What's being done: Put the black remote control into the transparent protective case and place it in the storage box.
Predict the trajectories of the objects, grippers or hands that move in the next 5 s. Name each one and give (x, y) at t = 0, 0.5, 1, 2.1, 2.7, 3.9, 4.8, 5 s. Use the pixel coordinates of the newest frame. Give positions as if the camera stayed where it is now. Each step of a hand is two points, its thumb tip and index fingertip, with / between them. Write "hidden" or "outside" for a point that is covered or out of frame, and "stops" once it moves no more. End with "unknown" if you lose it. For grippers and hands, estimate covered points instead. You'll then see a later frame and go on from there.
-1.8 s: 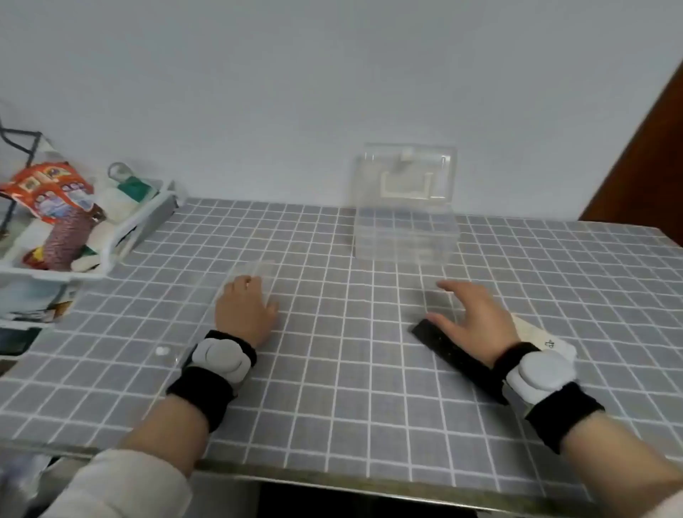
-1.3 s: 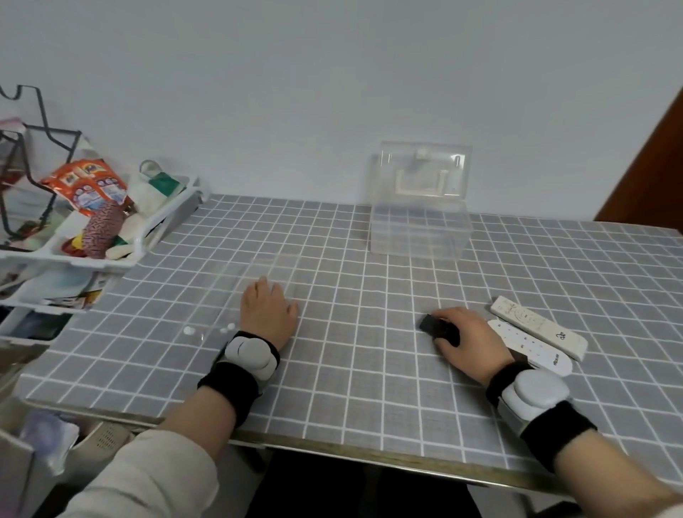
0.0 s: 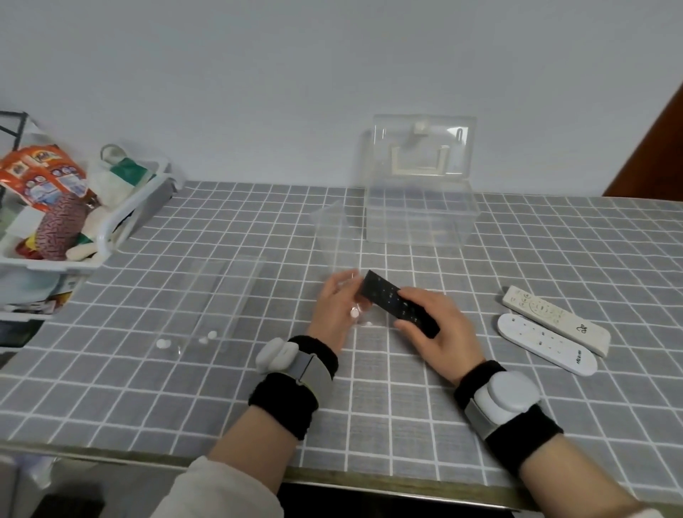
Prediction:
black remote control: (408, 308) (395, 327) (397, 313) (354, 287) (365, 282) (370, 275) (357, 268) (360, 274)
transparent protective case: (344, 262) (313, 261) (330, 264) (333, 271) (358, 274) (372, 278) (359, 271) (361, 276)
left hand: (363, 277)/(362, 272) (334, 269)/(345, 268) (364, 283)/(370, 276) (360, 280)/(371, 274) (375, 291)/(387, 282) (388, 299)/(393, 288) (374, 286)/(380, 279) (378, 289)/(384, 283)
right hand: (396, 318)/(395, 290) (393, 341)/(382, 314) (389, 328)/(394, 291) (391, 329)/(389, 289) (392, 323)/(393, 292) (402, 318)/(398, 297) (393, 326)/(385, 315) (395, 321)/(392, 312)

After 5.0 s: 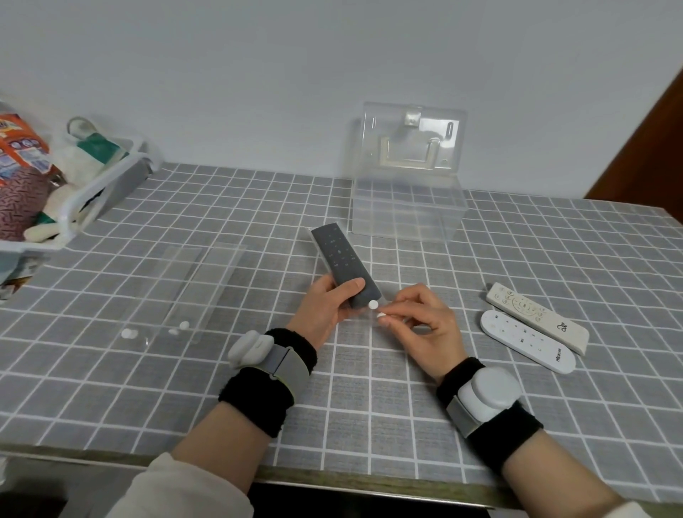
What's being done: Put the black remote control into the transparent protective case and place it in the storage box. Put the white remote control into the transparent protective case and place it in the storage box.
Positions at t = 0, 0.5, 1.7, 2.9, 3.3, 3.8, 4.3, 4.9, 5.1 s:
black remote control: (345, 265) (346, 269) (348, 278) (408, 176) (402, 205) (396, 223) stops
transparent protective case: (346, 267) (347, 272) (347, 280) (408, 178) (402, 207) (396, 224) stops
transparent protective case: (204, 288) (204, 288) (204, 288) (204, 288) (204, 288) (204, 288) (204, 288) (207, 287) (228, 290)
left hand: (363, 281)/(370, 275) (366, 288)/(369, 277) (368, 284)/(368, 285) (356, 208)/(358, 195) (365, 200)/(369, 197) (369, 200)/(367, 199) (322, 223)/(322, 210) (232, 291)/(218, 272) (243, 289)/(235, 269)
right hand: (380, 315)/(376, 305) (375, 318)/(374, 310) (367, 326)/(362, 302) (433, 200)/(432, 171) (436, 201)/(415, 197) (423, 206)/(410, 215) (425, 200)/(410, 194) (394, 316)/(377, 306) (394, 323)/(376, 312)

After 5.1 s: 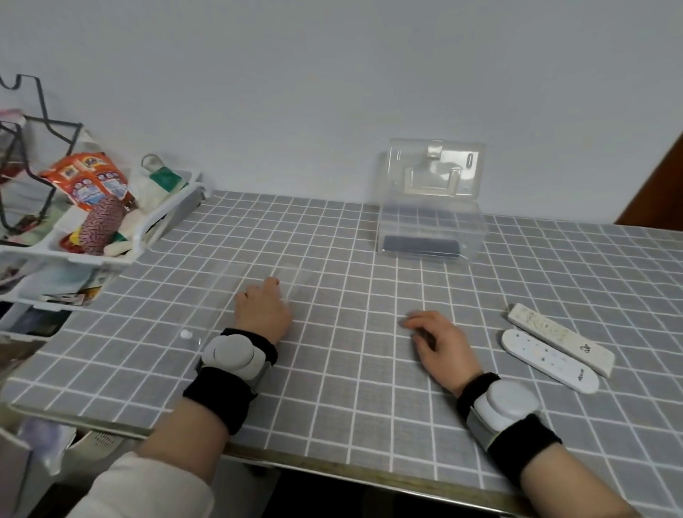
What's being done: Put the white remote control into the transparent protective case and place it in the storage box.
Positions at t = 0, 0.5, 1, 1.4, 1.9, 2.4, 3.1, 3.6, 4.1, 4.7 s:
white oval remote control: (550, 361) (550, 361) (550, 361) (550, 361) (542, 358) (447, 348) (409, 328) (406, 340) (407, 323) (387, 306)
transparent protective case: (269, 301) (386, 301) (390, 296) (381, 292) (377, 291) (370, 292) (363, 276) (337, 281) (361, 264) (344, 268)
left hand: (282, 301)/(275, 284) (405, 294)/(372, 281) (405, 291)/(391, 285) (390, 283)/(398, 285) (384, 289)/(394, 284) (379, 288)/(384, 286) (371, 276)/(374, 267) (345, 275)/(352, 274) (390, 287)/(390, 269) (374, 283)/(377, 272)
right hand: (417, 337)/(400, 327) (408, 331)/(401, 319) (400, 337)/(400, 311) (414, 341)/(414, 317) (524, 356)/(527, 338) (431, 356)/(440, 321) (397, 333)/(398, 305) (394, 351)/(398, 322) (392, 335)/(409, 308) (396, 333)/(407, 294)

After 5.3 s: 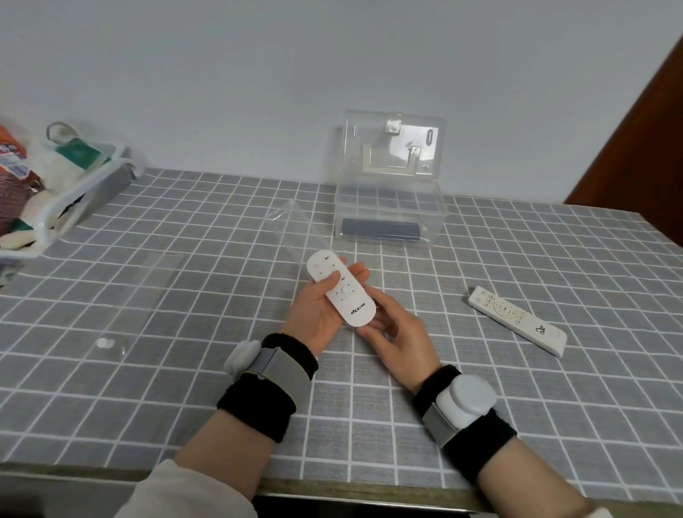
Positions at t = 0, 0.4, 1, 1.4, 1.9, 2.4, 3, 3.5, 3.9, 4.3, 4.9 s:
white oval remote control: (341, 288) (339, 285) (350, 273) (361, 264) (361, 262) (357, 261) (316, 253) (324, 245) (341, 243) (346, 246) (348, 246)
transparent protective case: (318, 254) (318, 253) (345, 263) (363, 271) (368, 277) (365, 278) (328, 268) (335, 264) (349, 266) stops
left hand: (342, 272)/(351, 259) (345, 273)/(354, 260) (357, 277)/(380, 277) (383, 298)/(397, 292) (371, 287)/(384, 275) (372, 288)/(379, 271) (336, 268)/(327, 250) (340, 267)/(341, 251) (354, 273)/(359, 256) stops
right hand: (357, 329)/(362, 284) (360, 326)/(364, 292) (363, 314)/(373, 291) (377, 307)/(386, 304) (378, 302)/(397, 320) (371, 303)/(390, 325) (370, 319)/(366, 304) (359, 322)/(356, 318) (370, 313)/(370, 312) (369, 315)/(371, 308) (369, 319)/(373, 317)

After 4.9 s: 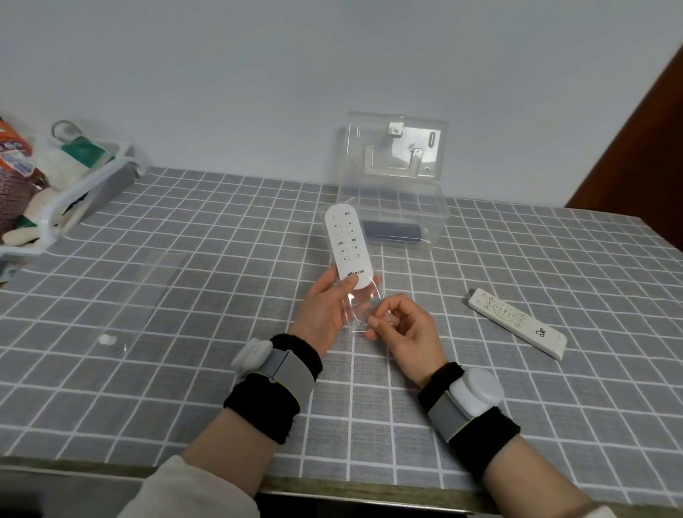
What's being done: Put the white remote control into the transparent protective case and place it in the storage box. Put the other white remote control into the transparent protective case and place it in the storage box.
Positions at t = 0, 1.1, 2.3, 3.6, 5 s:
white oval remote control: (349, 247) (343, 258) (377, 200) (377, 218) (377, 218)
transparent protective case: (355, 266) (352, 275) (385, 200) (384, 219) (384, 219)
transparent protective case: (140, 299) (140, 299) (140, 299) (140, 299) (326, 290)
left hand: (358, 278)/(364, 258) (341, 272)/(345, 260) (340, 193)/(340, 188) (321, 206)/(321, 200) (341, 287)/(331, 303)
right hand: (369, 319)/(373, 317) (381, 320)/(387, 305) (407, 193)/(401, 195) (397, 188)/(389, 184) (363, 328)/(349, 323)

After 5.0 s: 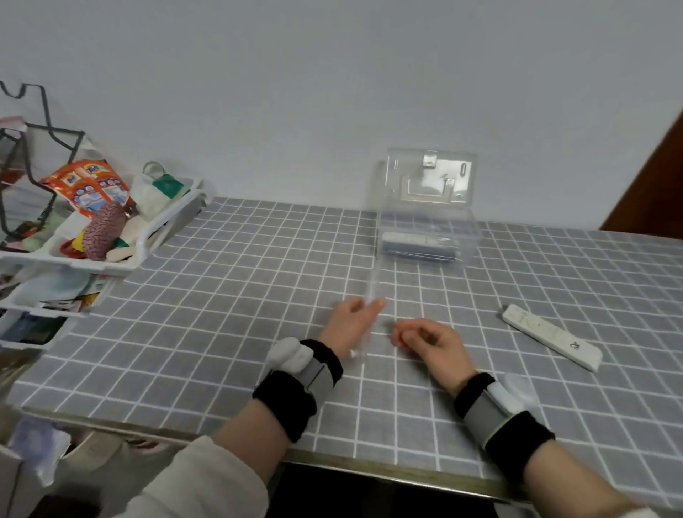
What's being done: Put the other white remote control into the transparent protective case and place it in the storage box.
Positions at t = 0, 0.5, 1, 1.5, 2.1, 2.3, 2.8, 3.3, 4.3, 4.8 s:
off-white rectangular remote control: (553, 336) (553, 336) (553, 336) (547, 333) (432, 316) (427, 324) (422, 338) (424, 325) (399, 306) (395, 299)
transparent protective case: (369, 302) (385, 298) (380, 297) (375, 293) (378, 288) (371, 285) (356, 287) (363, 276) (341, 286) (370, 275)
left hand: (385, 298)/(375, 313) (395, 284)/(382, 285) (364, 275)/(391, 280) (371, 284)/(386, 279) (384, 274)/(396, 283) (369, 270)/(382, 269) (348, 272)/(369, 270) (382, 279)/(391, 270) (377, 284)/(384, 277) (405, 292)/(406, 283)
right hand: (405, 334)/(393, 329) (402, 329)/(400, 312) (418, 342)/(415, 315) (536, 340)/(540, 316) (429, 326)/(427, 299) (423, 334)/(420, 308) (419, 347)/(412, 322) (419, 333)/(423, 309) (429, 328)/(428, 299) (416, 335)/(423, 302)

